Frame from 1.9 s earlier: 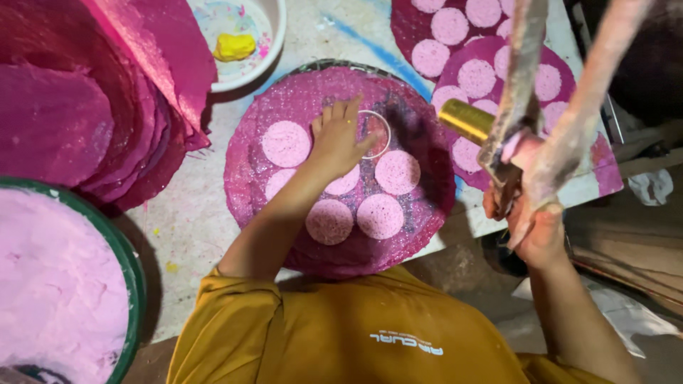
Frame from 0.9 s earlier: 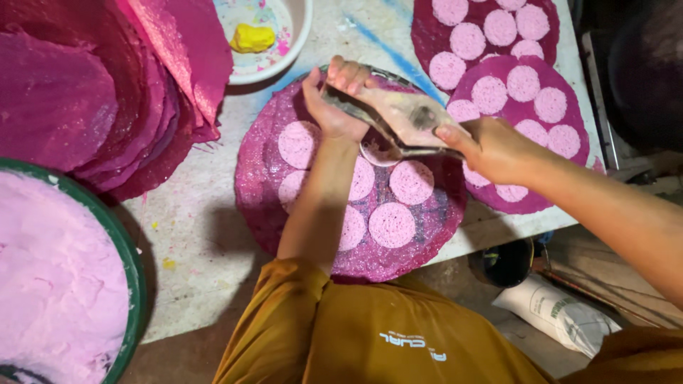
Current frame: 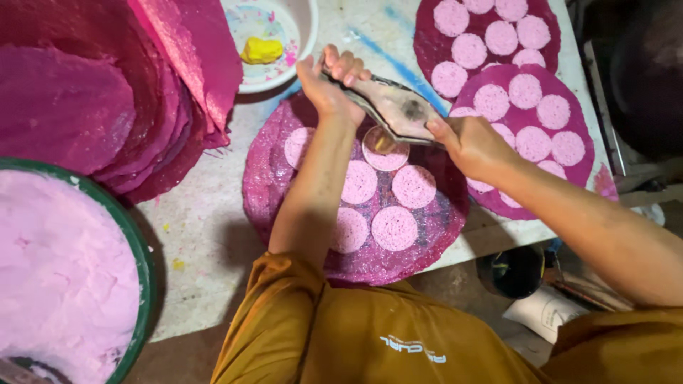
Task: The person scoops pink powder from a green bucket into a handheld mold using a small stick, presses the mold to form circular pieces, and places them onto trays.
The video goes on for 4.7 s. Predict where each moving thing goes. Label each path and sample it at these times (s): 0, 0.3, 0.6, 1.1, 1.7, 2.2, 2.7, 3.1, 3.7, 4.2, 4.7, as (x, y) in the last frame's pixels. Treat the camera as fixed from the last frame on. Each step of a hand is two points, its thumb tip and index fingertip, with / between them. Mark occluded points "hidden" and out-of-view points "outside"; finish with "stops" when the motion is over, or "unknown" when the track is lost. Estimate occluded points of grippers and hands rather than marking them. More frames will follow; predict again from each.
wooden hand press with brass nozzle: (403, 114) (410, 106) (423, 96) (491, 148) (516, 182) outside outside outside outside outside outside
thin white ring mold: (385, 148) (385, 148) (385, 148) (385, 157) (347, 135) (335, 139) stops
flat wooden stick: (19, 372) (19, 372) (19, 372) (19, 372) (19, 372) (19, 372) (19, 372) (19, 372) outside (29, 326) outside
left hand: (314, 52)/(332, 64) (319, 49)/(352, 56) (344, 96)/(354, 104) (392, 179)/(380, 114) (357, 173)/(349, 126) outside outside outside outside outside outside
right hand: (432, 118)/(447, 140) (441, 115)/(451, 135) (459, 112)/(461, 141) (518, 189)/(474, 197) (529, 239)/(487, 221) outside/(380, 374) outside outside outside outside/(22, 382) outside

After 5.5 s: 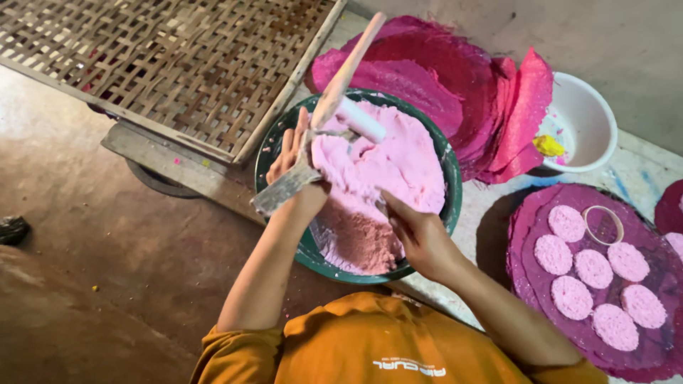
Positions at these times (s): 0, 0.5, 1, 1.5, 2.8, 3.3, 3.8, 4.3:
wooden hand press with brass nozzle: (318, 147) (334, 148) (351, 205) (342, 191) (292, 159) (312, 151) (264, 124) (497, 265)
flat wooden stick: (397, 217) (418, 213) (457, 208) (469, 180) (460, 193) (418, 198) (413, 256) hidden
left hand: (329, 152)/(308, 112) (338, 151)/(320, 103) (369, 213)/(360, 172) (361, 207)/(352, 168) (325, 174)/(304, 137) (327, 171)/(303, 124) (297, 153)/(289, 139) (482, 280)/(477, 257)
right hand: (397, 221)/(388, 191) (417, 218)/(404, 192) (391, 219)/(387, 208) (392, 205)/(386, 195) (412, 197)/(399, 178) (399, 202)/(393, 181) (383, 237)/(372, 198) (616, 273)/(615, 223)

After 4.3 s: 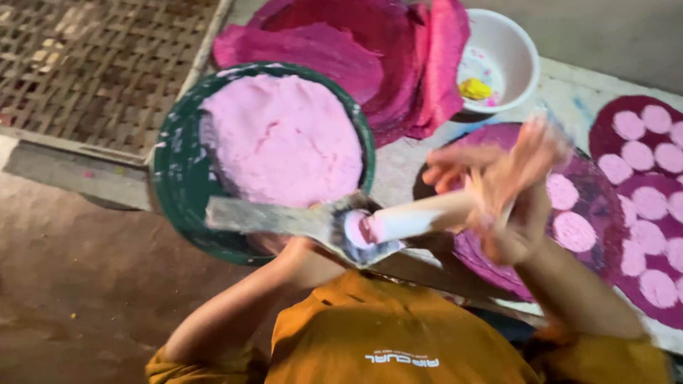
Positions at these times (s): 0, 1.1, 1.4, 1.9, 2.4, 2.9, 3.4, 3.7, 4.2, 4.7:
wooden hand press with brass nozzle: (384, 226) outside (655, 207) (577, 211) outside outside outside (581, 234) (579, 199) (566, 201)
round tray with purple mesh liners: (534, 208) (500, 206) (515, 206) (541, 185) (530, 181) (555, 197) (536, 178) stops
left hand: (383, 243)/(378, 221) (461, 133)/(462, 135) (440, 192)/(428, 178) (483, 158)/(462, 126) (444, 182)/(443, 167) (458, 181)/(456, 163) (462, 164)/(450, 153) (518, 122)/(566, 118) (491, 132)/(502, 133) (489, 145)/(494, 144)
right hand: (473, 213)/(465, 164) (665, 279)/(642, 245) (641, 262)/(610, 238) (655, 249)/(575, 242) outside/(649, 259) outside outside/(640, 290) (667, 262)/(593, 271) (628, 214)/(611, 266) (601, 215)/(604, 259)

